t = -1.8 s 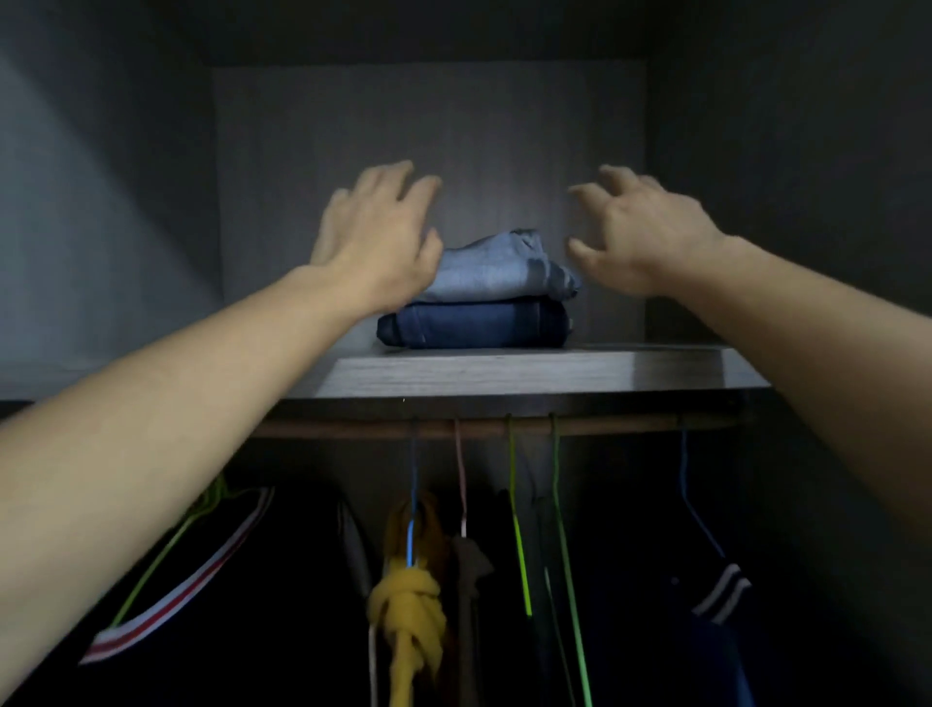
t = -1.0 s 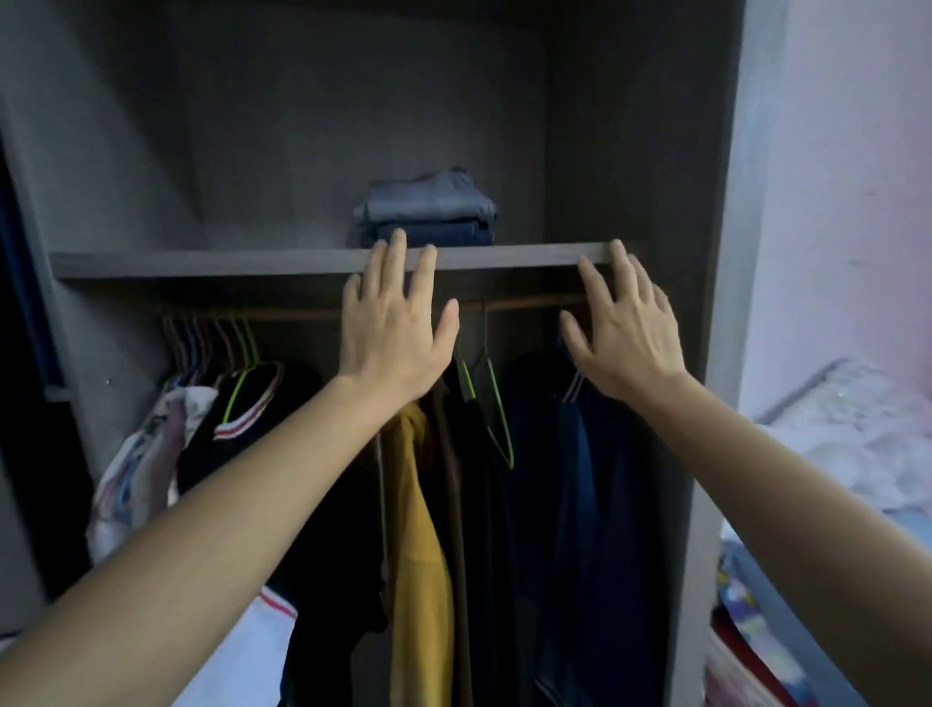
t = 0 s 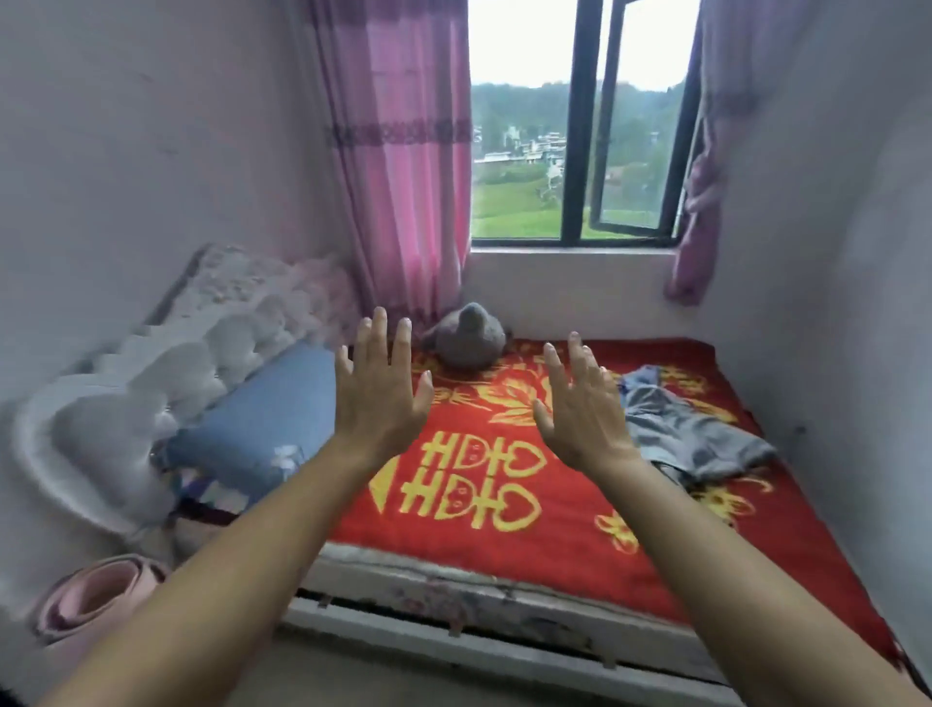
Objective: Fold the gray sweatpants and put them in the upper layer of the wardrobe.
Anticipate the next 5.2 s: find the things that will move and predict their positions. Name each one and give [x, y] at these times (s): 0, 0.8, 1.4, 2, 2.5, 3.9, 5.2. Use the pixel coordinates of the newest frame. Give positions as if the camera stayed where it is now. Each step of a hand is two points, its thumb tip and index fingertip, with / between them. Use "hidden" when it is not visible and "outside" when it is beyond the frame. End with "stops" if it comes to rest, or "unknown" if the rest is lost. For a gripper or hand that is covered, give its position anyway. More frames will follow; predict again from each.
gray sweatpants: [687, 437] [687, 437] [687, 437] [687, 437] [678, 447] [679, 461] [654, 469]
left hand: [426, 376]/[402, 325] [616, 332]/[612, 300] [673, 402]/[672, 380] [657, 481]/[661, 469] [649, 477]/[652, 479] [680, 482]/[685, 484] [596, 505]/[601, 500]
right hand: [536, 401]/[555, 346] [710, 369]/[735, 335] [764, 427]/[780, 405] [706, 484]/[719, 473] [702, 483]/[714, 483] [737, 441]/[744, 450] [689, 547]/[687, 529]

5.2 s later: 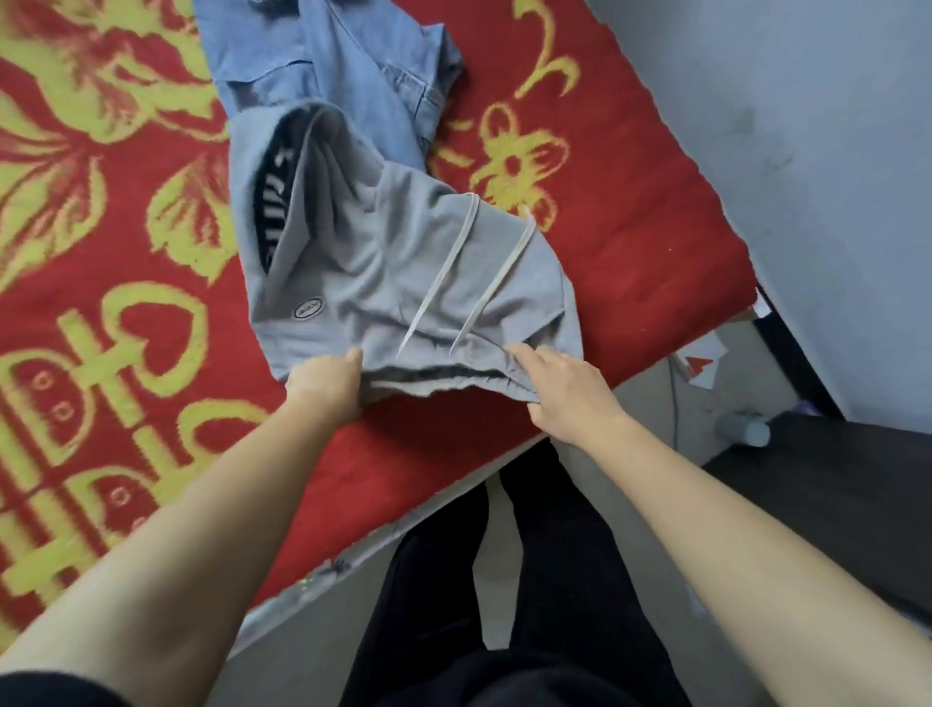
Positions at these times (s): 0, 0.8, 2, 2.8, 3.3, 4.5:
gray sweatpants: [408, 284] hidden hidden outside [67, 701] [251, 579]
right hand: [534, 395]/[515, 352] outside/[720, 505] unknown

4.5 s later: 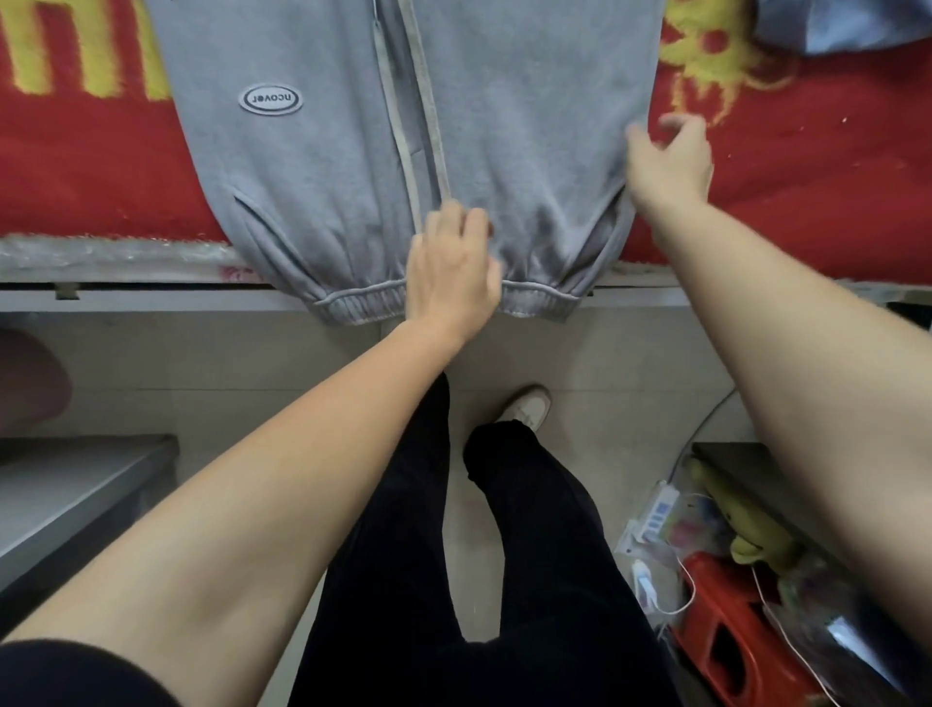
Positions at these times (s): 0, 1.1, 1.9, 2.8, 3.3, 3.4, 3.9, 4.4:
gray sweatpants: [422, 117] [278, 60] [265, 15] outside outside outside outside outside
left hand: [480, 258]/[476, 240] [272, 251]/[267, 229] [176, 124]/[167, 134] [161, 4]/[138, 7] outside outside outside outside
right hand: [638, 123]/[658, 122] outside outside outside outside outside outside outside

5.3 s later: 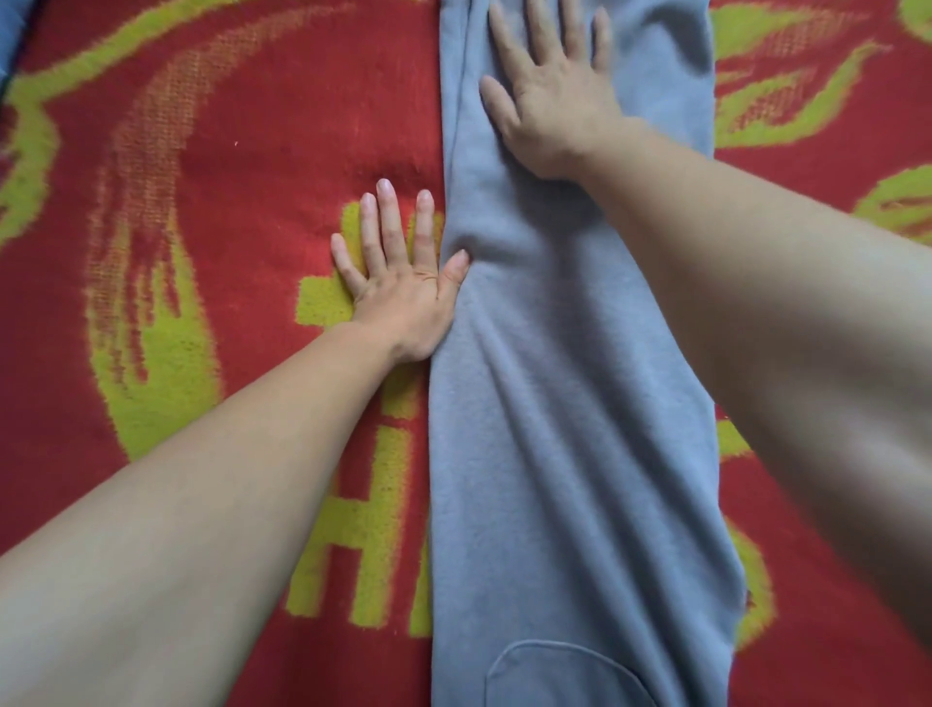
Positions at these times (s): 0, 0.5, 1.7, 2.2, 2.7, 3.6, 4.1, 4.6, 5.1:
gray sweatpants: [575, 364] [565, 482] outside outside outside [603, 678] outside [606, 688] outside
left hand: [456, 252]/[418, 191] [481, 402]/[427, 346] outside outside outside outside outside outside outside
right hand: [493, 85]/[504, 12] [590, 449]/[639, 374] outside outside outside outside outside outside outside

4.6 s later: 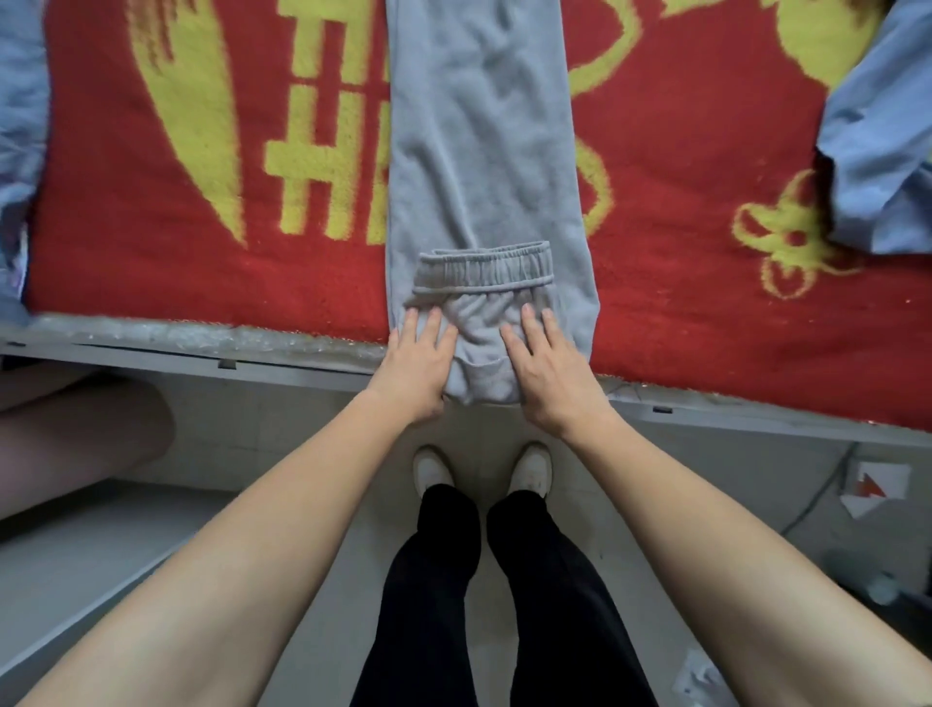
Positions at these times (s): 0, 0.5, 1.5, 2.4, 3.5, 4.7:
gray sweatpants: [488, 211] [504, 161] [486, 122] [486, 144] [486, 176] [492, 244]
left hand: [433, 390]/[446, 321] [457, 379]/[458, 323] [400, 110]/[386, 138] outside [410, 291]/[424, 264] [454, 222]/[447, 199]
right hand: [536, 381]/[512, 324] [570, 362]/[554, 322] [541, 92]/[570, 115] outside [592, 259]/[562, 240] [551, 212]/[514, 169]

